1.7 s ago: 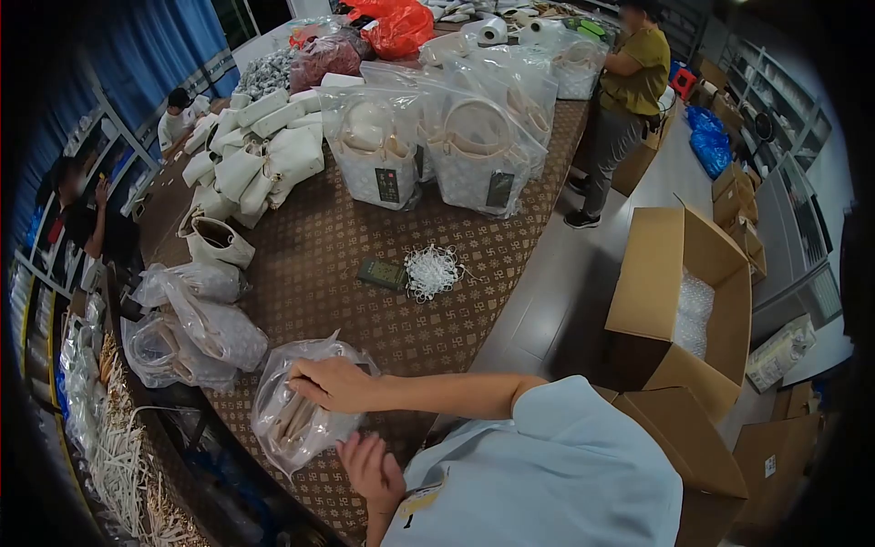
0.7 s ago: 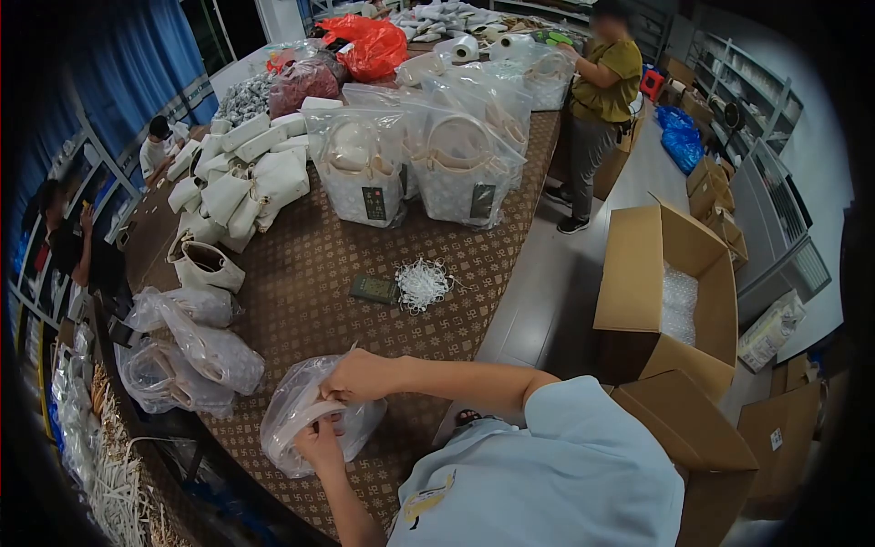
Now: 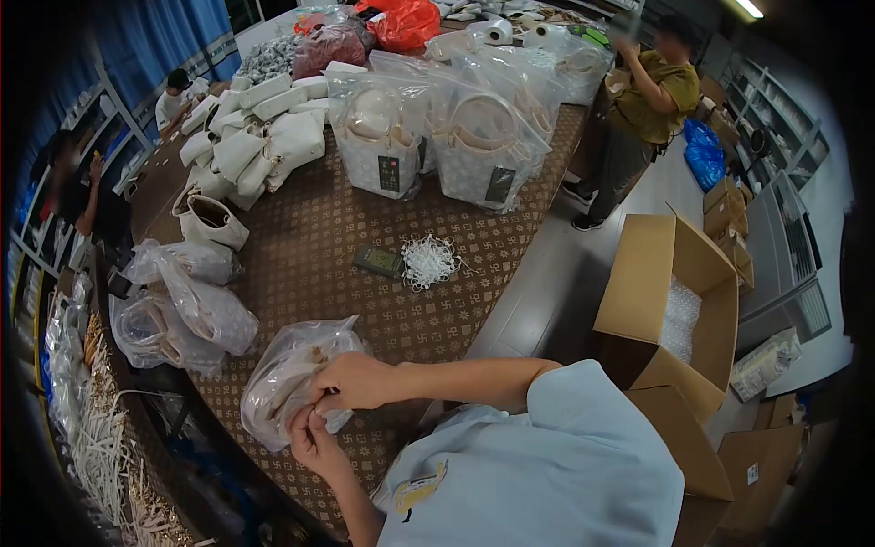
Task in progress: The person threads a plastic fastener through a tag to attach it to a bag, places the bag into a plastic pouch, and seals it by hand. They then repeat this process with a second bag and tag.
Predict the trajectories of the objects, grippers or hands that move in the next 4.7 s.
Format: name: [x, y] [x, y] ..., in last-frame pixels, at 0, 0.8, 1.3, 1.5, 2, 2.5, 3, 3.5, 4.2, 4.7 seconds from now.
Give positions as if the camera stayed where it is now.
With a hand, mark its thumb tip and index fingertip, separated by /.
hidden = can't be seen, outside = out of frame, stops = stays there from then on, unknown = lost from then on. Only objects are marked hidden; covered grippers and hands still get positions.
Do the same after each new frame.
white handbag in clear pouch: [294, 380] [283, 398] stops
dark green paper tag: hidden [347, 394] [365, 419] [367, 415] [365, 415] [376, 413] [383, 401] [375, 404] [362, 412] [365, 411]
thin white plastic fastener: hidden hidden hidden hidden [323, 387] [328, 387] [337, 393] [346, 399] stops
left hand: [311, 413]/[309, 406] [371, 390]/[367, 392] [332, 409]/[345, 413] [340, 397]/[349, 403] [351, 406]/[339, 403] [329, 409]/[341, 405] [349, 400]/[353, 394] [341, 406]/[350, 397] [343, 406]/[351, 399] [338, 406]/[342, 393]
right hand: [324, 412]/[321, 398] [312, 382]/[315, 380] [323, 389]/[320, 379] [326, 389]/[320, 379] [325, 388]/[325, 380] [331, 390]/[328, 383] [335, 397]/[328, 389] [355, 394]/[351, 387] [349, 397]/[347, 389] [354, 402]/[346, 391]

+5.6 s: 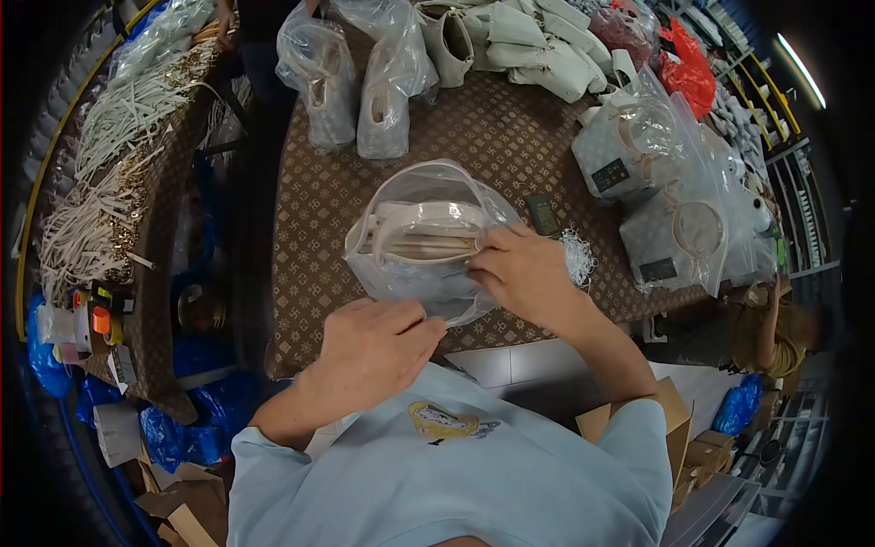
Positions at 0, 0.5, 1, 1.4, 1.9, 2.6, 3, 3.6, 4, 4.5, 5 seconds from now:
white handbag in clear pouch: [427, 243] [438, 241] [446, 258] [436, 247] [445, 258] [417, 242] [414, 245] [589, 125] stops
white handbag in clear pouch: [386, 101] [386, 101] [386, 101] [386, 101] [386, 101] [386, 101] [386, 101] [395, 79] [383, 114] [381, 227] [422, 229]
dark green paper tag: hidden hidden [485, 299] [485, 298] [478, 296] hidden hidden [568, 154] stops
left hand: [431, 340]/[435, 328] [382, 273]/[384, 235] [300, 234]/[294, 216] [557, 215]/[556, 202] [510, 206]/[504, 195] [221, 190]/[217, 189] [345, 265]/[343, 239] [434, 110]/[378, 66] [366, 105]/[361, 88] [297, 168]/[309, 163] [317, 146]/[323, 138]
right hand: [486, 268]/[485, 260] [556, 247]/[553, 223] [580, 216]/[587, 209] [586, 219]/[593, 212] [581, 215]/[591, 211] [584, 227]/[594, 215] [474, 289]/[472, 234] [589, 150]/[599, 154] [544, 175]/[569, 165] [457, 201]/[467, 178] [480, 195]/[484, 180]

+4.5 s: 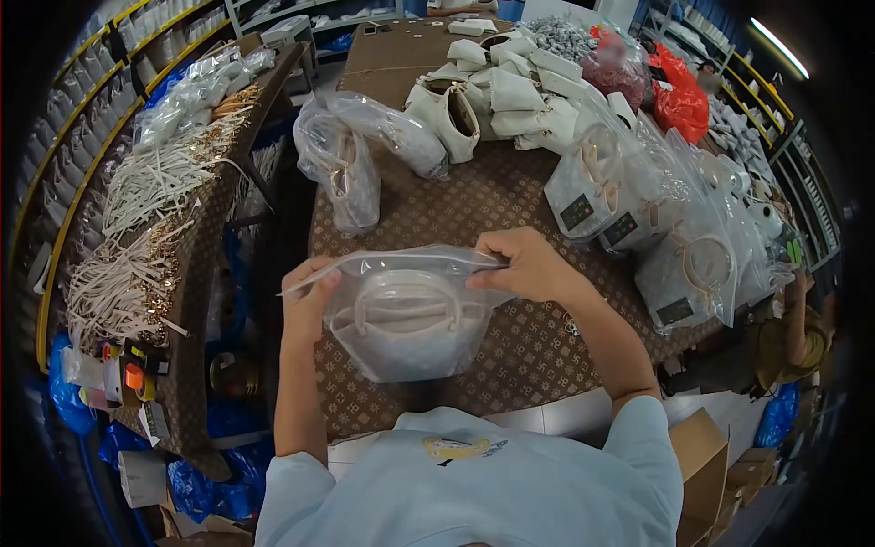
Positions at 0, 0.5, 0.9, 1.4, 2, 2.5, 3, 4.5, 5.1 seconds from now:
white handbag in clear pouch: [407, 312] [444, 315] [460, 339] [452, 336] [445, 327] [451, 325] [462, 330] [437, 312] [433, 325]
left hand: [329, 270]/[338, 264] [345, 250]/[349, 242] [476, 340]/[479, 338] [463, 328]/[475, 328] [435, 373]/[436, 373] [427, 365]/[426, 370] [460, 391]/[441, 391] [495, 329]/[491, 317] [508, 389]/[495, 368]
right hand: [471, 293]/[479, 269] [489, 288]/[492, 273] [491, 330]/[502, 313] [469, 323]/[496, 315] [480, 315]/[485, 304] [476, 351]/[465, 323] [466, 330]/[468, 300] [558, 291]/[576, 278] [562, 306]/[579, 295]

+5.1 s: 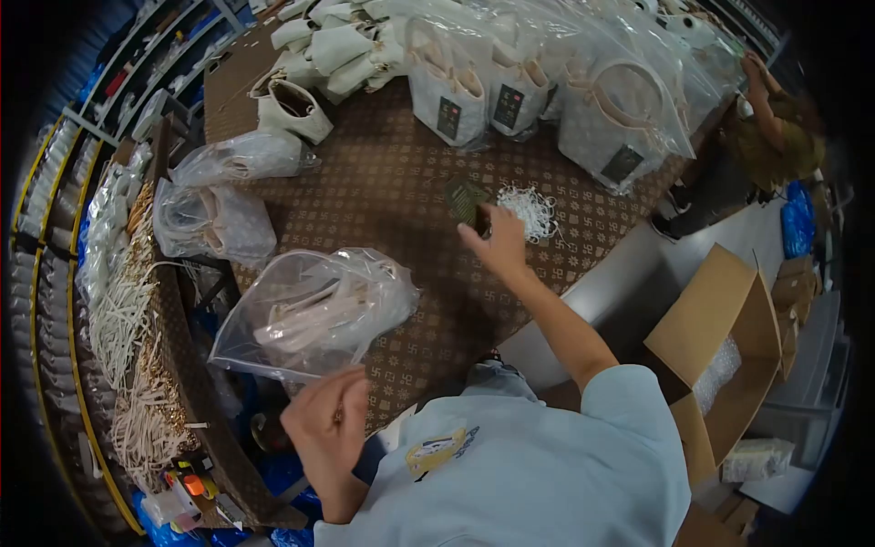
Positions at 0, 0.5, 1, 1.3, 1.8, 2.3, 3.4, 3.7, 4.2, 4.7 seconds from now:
white handbag in clear pouch: [325, 312] [325, 312] [325, 312] [325, 312] [325, 312] [325, 312] [325, 312] [325, 312] [330, 331] [327, 310]
dark green paper tag: [468, 209] [443, 346] [477, 337] [473, 291] [475, 327] [450, 334] [434, 388] [429, 392] [411, 372] [397, 356]
thin white plastic fastener: hidden [559, 231] hidden hidden hidden [468, 305] [446, 347] [428, 351] [376, 380] hidden
left hand: [375, 383]/[358, 363] [441, 325]/[446, 318] [477, 322]/[473, 299] [474, 254]/[481, 248] [473, 281]/[471, 286] [438, 332]/[429, 299] [424, 377]/[426, 339] [422, 362]/[418, 348] [368, 382]/[352, 365] [299, 358]/[287, 347]
right hand: [463, 231]/[481, 207] [561, 240]/[574, 238] [508, 230]/[509, 215] [474, 248]/[467, 236] [491, 295]/[483, 279] [470, 310]/[471, 300] [444, 351]/[451, 341] [433, 355]/[437, 345] [383, 374]/[379, 369] [355, 307]/[356, 305]

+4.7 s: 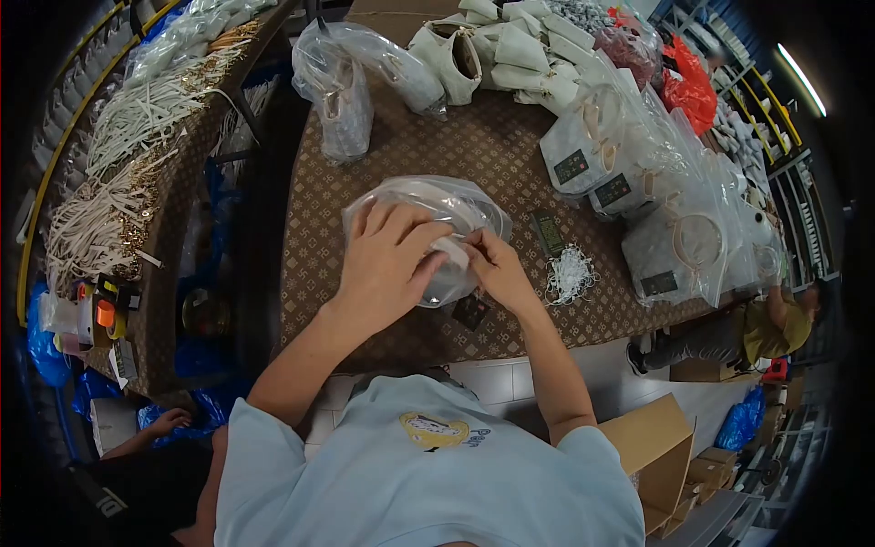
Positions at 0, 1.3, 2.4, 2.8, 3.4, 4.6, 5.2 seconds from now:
dark green paper tag: [470, 312] [461, 303] [458, 290] [455, 275] [460, 282] [469, 275] [438, 270]
left hand: [435, 255]/[444, 237] [440, 264]/[442, 254] [444, 271]/[444, 268] [454, 276]/[457, 280] [450, 285]/[454, 281] [455, 286]/[457, 276] [414, 311]/[420, 302]
right hand: [465, 250]/[463, 249] [460, 261]/[449, 237] [463, 265]/[467, 257] [468, 272]/[472, 263] [471, 281]/[474, 271] [475, 284]/[466, 257] [463, 262]/[454, 249]

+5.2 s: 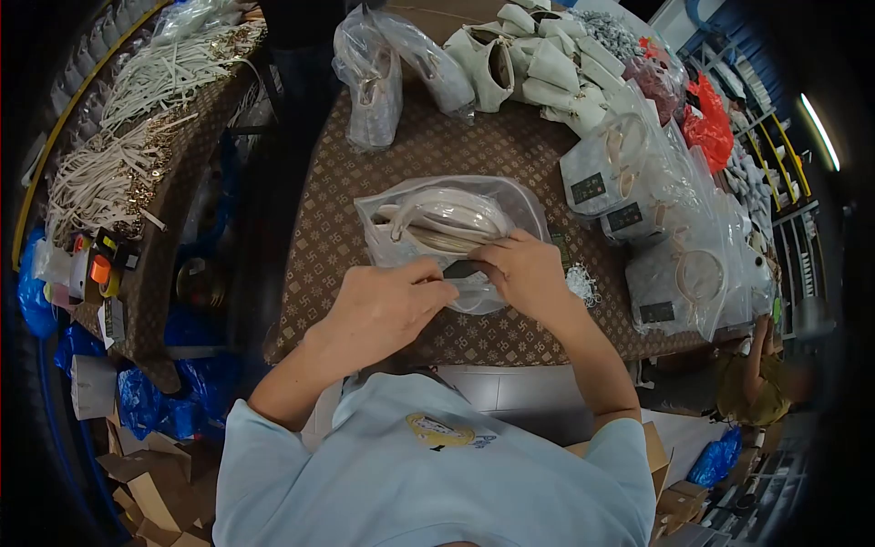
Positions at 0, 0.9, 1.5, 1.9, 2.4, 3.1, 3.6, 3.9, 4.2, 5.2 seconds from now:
white handbag in clear pouch: [448, 235] [478, 239] [474, 252] [458, 244] [477, 247] [555, 145] [563, 138] stops
white handbag in clear pouch: [435, 71] [435, 71] [435, 71] [435, 71] [435, 71] [435, 71] [435, 71] [435, 71] [424, 60] [465, 241]
dark green paper tag: [461, 269] [493, 285] [498, 292] [482, 289] [523, 225] [549, 181] [546, 154] stops
left hand: [439, 306]/[446, 298] [385, 153]/[385, 121] [573, 230]/[572, 222] [390, 184]/[388, 172] [265, 196]/[258, 153] [404, 176]/[392, 158] [450, 136]/[446, 122] [440, 204]/[438, 186] [428, 225]/[430, 217] [377, 170]/[378, 171]
right hand: [486, 265]/[480, 251] [587, 237]/[593, 236] [596, 244]/[603, 243] [597, 242]/[603, 239] [584, 294]/[612, 232] [576, 176]/[584, 175] [553, 171]/[571, 169] [457, 103]/[480, 74] [442, 72]/[447, 63] [572, 252]/[568, 246]

